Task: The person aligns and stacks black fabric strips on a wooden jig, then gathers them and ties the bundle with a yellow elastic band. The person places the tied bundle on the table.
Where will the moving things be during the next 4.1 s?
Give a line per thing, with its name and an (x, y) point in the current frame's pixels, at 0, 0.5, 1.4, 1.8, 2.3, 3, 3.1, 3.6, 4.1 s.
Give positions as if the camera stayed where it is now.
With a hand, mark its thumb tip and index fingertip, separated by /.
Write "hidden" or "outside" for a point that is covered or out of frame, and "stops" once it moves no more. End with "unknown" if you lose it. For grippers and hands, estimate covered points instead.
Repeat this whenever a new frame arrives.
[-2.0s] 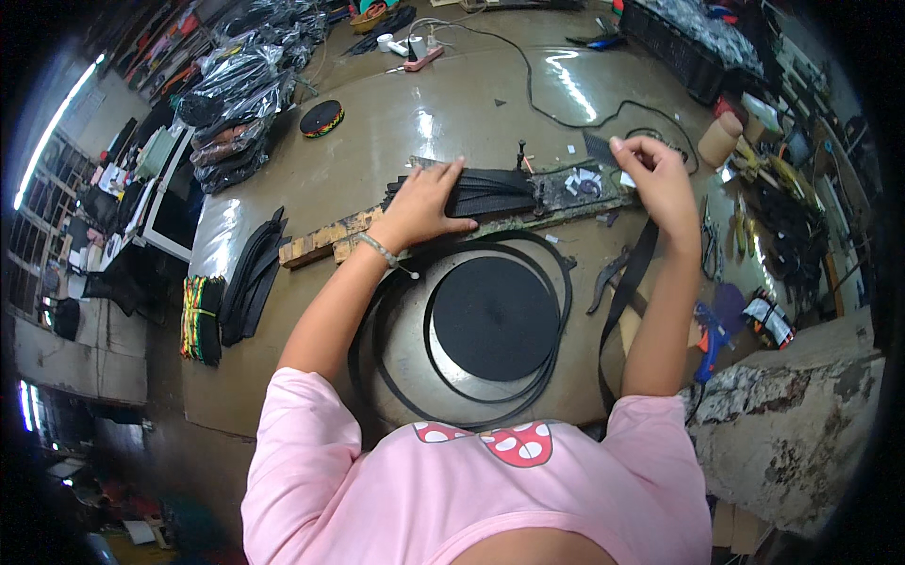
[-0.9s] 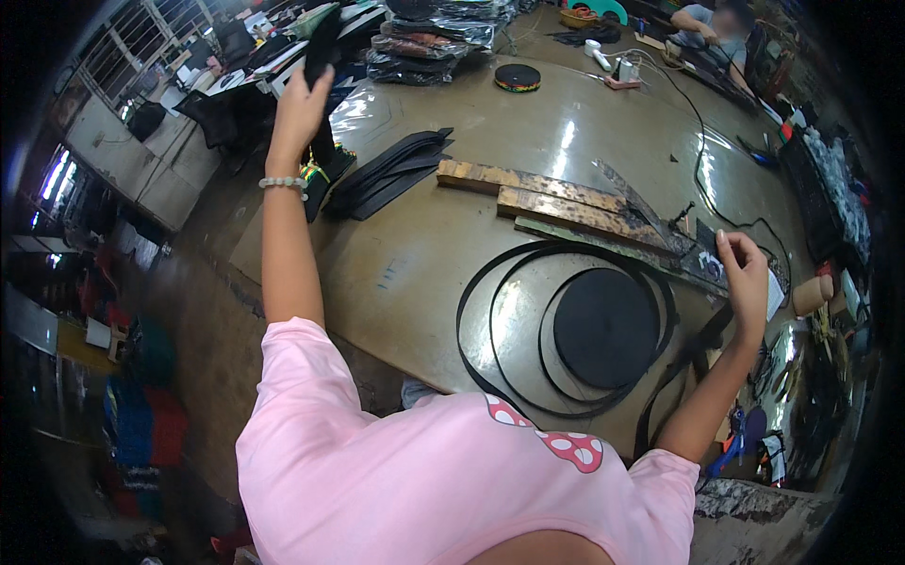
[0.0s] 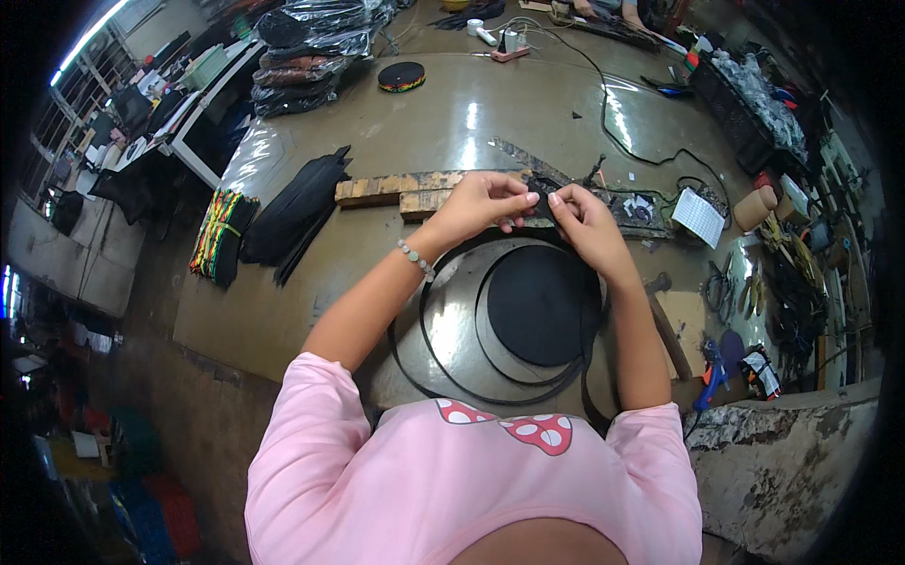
black webbing strap (loose end of roll): (544, 195) (558, 167) (601, 162) (500, 154) (564, 169) (520, 134) (504, 142) (542, 158) (558, 171)
bundle of cut black strips: hidden hidden (546, 171) (503, 167) (543, 180) (525, 172) (511, 169) (542, 178) (544, 181)
left hand: (529, 198)/(529, 199) (494, 140)/(490, 144) (497, 146)/(496, 148) (496, 144)/(496, 153) (499, 143)/(495, 154) (492, 151)/(494, 152) (492, 150)/(494, 154) (500, 144)/(495, 152) (499, 144)/(493, 153)
right hand: (551, 199)/(550, 208) (617, 180)/(617, 193) (610, 167)/(615, 175) (508, 148)/(511, 148) (625, 186)/(632, 200) (537, 136)/(540, 139) (513, 141)/(517, 142) (583, 167)/(595, 174) (624, 195)/(625, 206)

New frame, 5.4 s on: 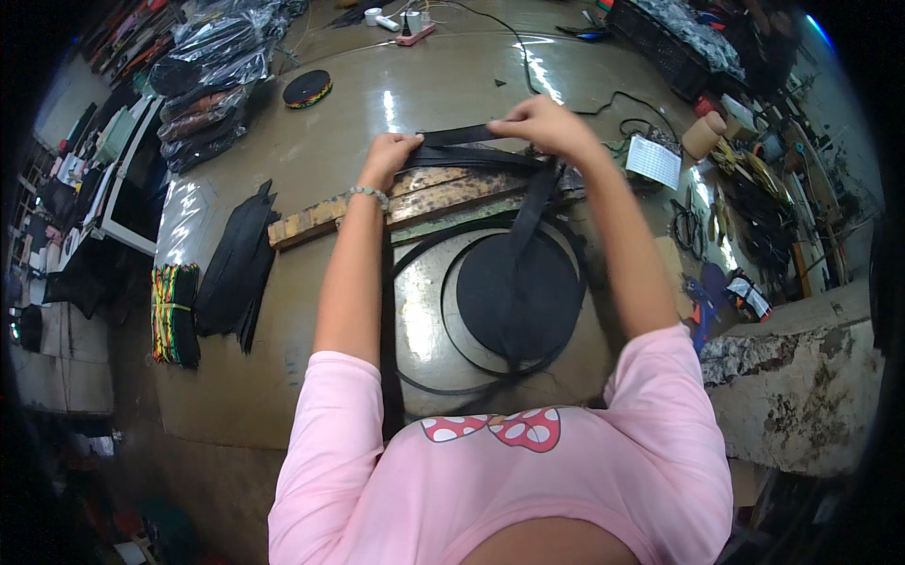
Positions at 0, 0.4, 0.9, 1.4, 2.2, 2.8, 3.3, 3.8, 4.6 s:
black webbing strap (loose end of roll): (457, 136) (498, 149) (504, 124) (432, 140) (564, 177) (431, 138) (495, 140) (494, 151) (433, 137)
bundle of cut black strips: (474, 160) (481, 160) (473, 158) (443, 159) (479, 156) (444, 160) (474, 162) (475, 162) (444, 161)
right hand: (493, 131)/(508, 132) (570, 162)/(577, 174) (522, 125)/(527, 130) (443, 137)/(451, 134) (573, 177)/(578, 189) (444, 133)/(448, 131) (561, 139)/(571, 143) (569, 173)/(576, 185) (440, 135)/(446, 132)

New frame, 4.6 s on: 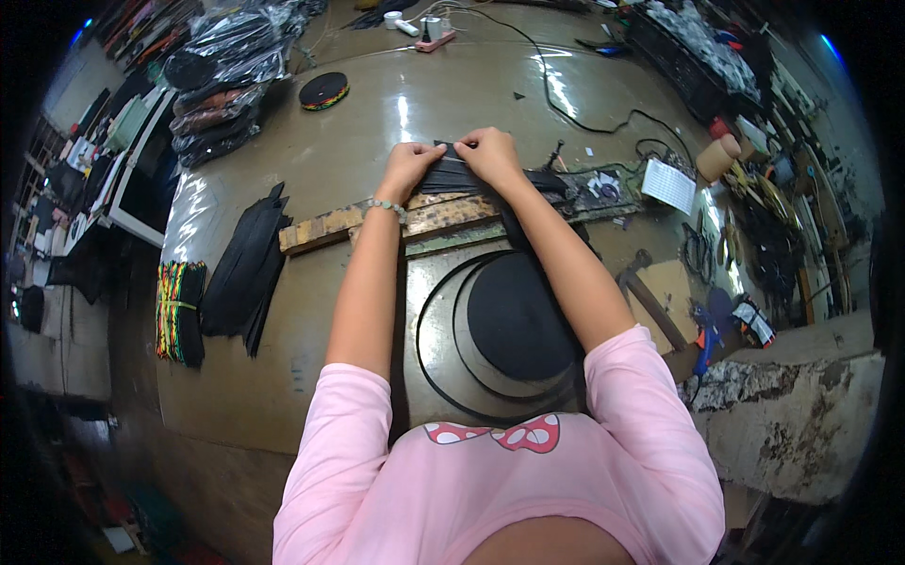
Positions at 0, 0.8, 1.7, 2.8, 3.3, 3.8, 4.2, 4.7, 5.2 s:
black webbing strap (loose end of roll): (450, 148) (514, 166) (454, 151) (513, 130) (449, 151) (518, 166) (595, 195) (450, 149) (506, 159)
bundle of cut black strips: (460, 174) (496, 177) (464, 176) (488, 177) (458, 177) (493, 178) (489, 173) (459, 182) (493, 185)
right hand: (457, 147)/(463, 144) (587, 196)/(592, 206) (465, 150)/(472, 147) (546, 139)/(543, 147) (457, 147)/(466, 143) (593, 179)/(597, 190) (600, 184)/(602, 195) (460, 145)/(464, 145) (575, 167)/(585, 175)

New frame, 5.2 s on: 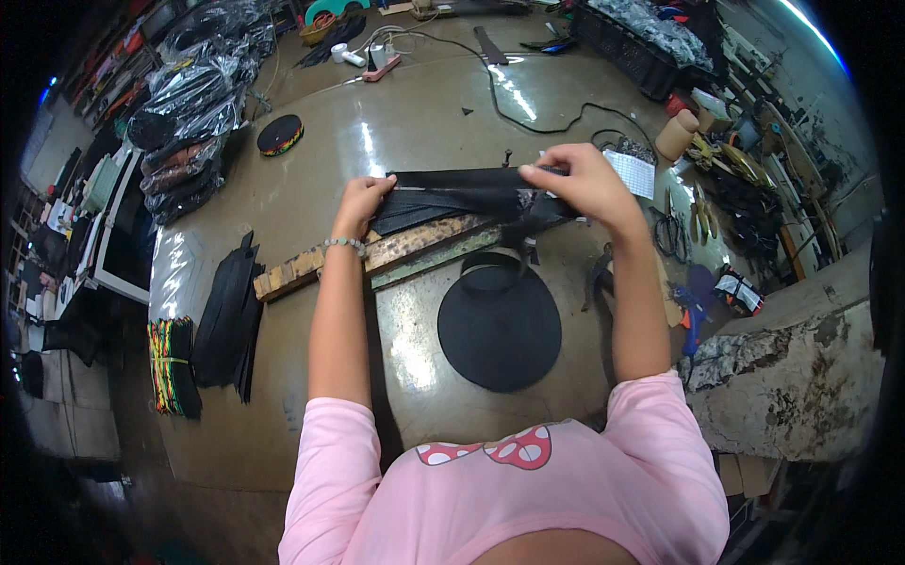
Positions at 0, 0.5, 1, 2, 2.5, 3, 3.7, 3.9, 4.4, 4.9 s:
black webbing strap (loose end of roll): (458, 178) (470, 186) (593, 170) (597, 181) (607, 171) (593, 180) (439, 277) (482, 373) (507, 170) (472, 183)
bundle of cut black strips: (450, 205) (446, 204) (442, 207) (446, 221) (96, 267) (228, 305) (229, 316) stops
left hand: (396, 177)/(394, 190) (395, 180)/(393, 191) (385, 198)/(381, 180) (407, 251)/(405, 227) (127, 317)/(124, 301) (258, 290)/(227, 273) (90, 297)/(88, 279) (91, 328)/(87, 313) (470, 109)/(457, 90) (386, 172)/(379, 171)
right hand: (523, 175)/(536, 181) (541, 201)/(549, 210) (601, 163)/(590, 169) (606, 177)/(592, 172) (613, 158)/(598, 157) (604, 170)/(582, 169) (675, 273)/(673, 262) (730, 318)/(726, 288) (553, 247)/(525, 225) (549, 179)/(553, 194)

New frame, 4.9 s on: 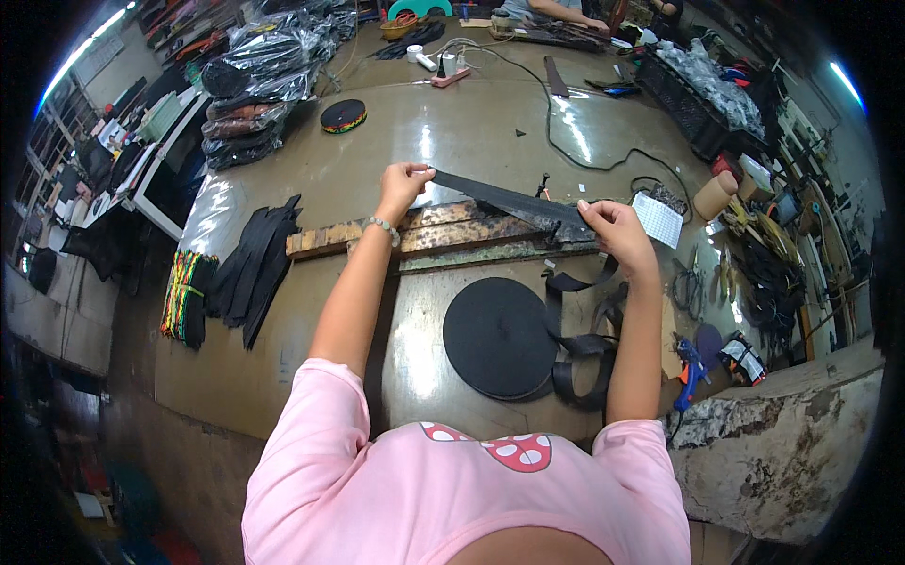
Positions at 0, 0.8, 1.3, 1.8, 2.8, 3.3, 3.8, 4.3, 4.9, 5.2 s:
black webbing strap (loose end of roll): (509, 198) (505, 198) (444, 172) (486, 181) (443, 180) (500, 187) (506, 197) (619, 201) (539, 207) (536, 229)
bundle of cut black strips: hidden hidden (461, 198) (496, 209) (453, 202) (492, 207) (492, 209) (483, 212) stops
left hand: (433, 171)/(427, 169) (439, 173)/(433, 188) (436, 181)/(441, 187) (444, 175)/(439, 190) (432, 178)/(438, 181) (442, 176)/(437, 190) (441, 177)/(435, 189) (432, 188)/(425, 173) (519, 187)/(529, 210) (521, 208)/(527, 212)
right hand: (579, 207)/(580, 223) (575, 229)/(583, 243) (450, 166)/(455, 167) (531, 179)/(547, 184) (452, 174)/(458, 172) (559, 192)/(574, 202) (570, 221)/(579, 236) (603, 203)/(602, 181) (541, 251)/(518, 213) (556, 273)/(522, 235)

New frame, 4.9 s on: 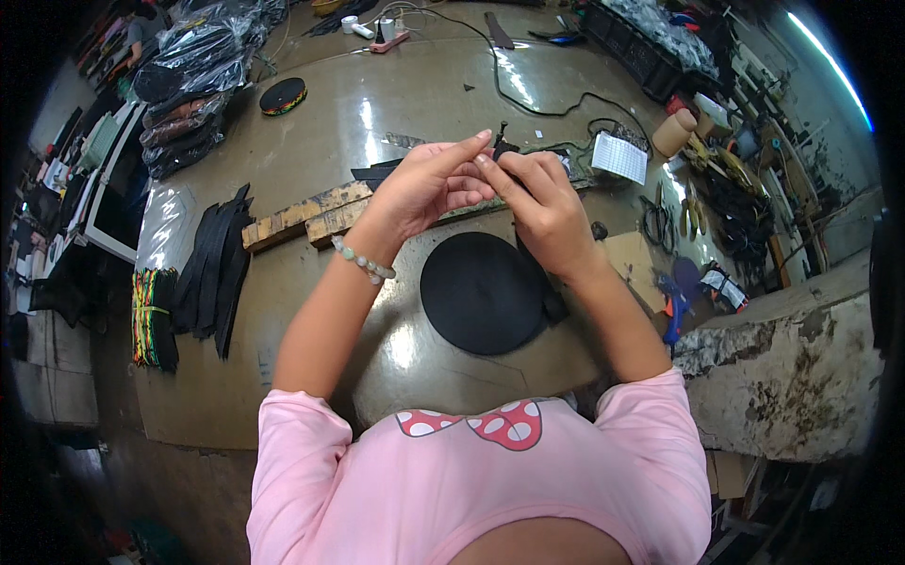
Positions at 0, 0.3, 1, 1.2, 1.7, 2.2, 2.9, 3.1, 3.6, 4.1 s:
black webbing strap (loose end of roll): (506, 153) (506, 175) (467, 141) (462, 144) (458, 151) (397, 129) (468, 140) (469, 152) (539, 136) (402, 143)
bundle of cut black strips: (382, 172) (382, 172) (382, 172) (382, 172) (382, 172) (407, 165) (436, 167) (438, 168) (422, 161) (392, 164)
left hand: (482, 134)/(494, 158) (487, 156)/(493, 159) (387, 128)/(384, 130) (389, 136)/(382, 147) (389, 139)/(382, 158) (384, 153)/(391, 150) (394, 140)/(390, 157) (394, 141)/(390, 158) (395, 143)/(392, 141) (389, 140)/(392, 149)
right hand: (514, 198)/(486, 160) (533, 218)/(494, 182) (546, 150)/(549, 163) (536, 141)/(542, 152) (533, 171)/(543, 183) (412, 126)/(415, 126) (536, 131)/(549, 145) (542, 159)/(550, 172) (539, 137)/(551, 140) (413, 137)/(418, 136)

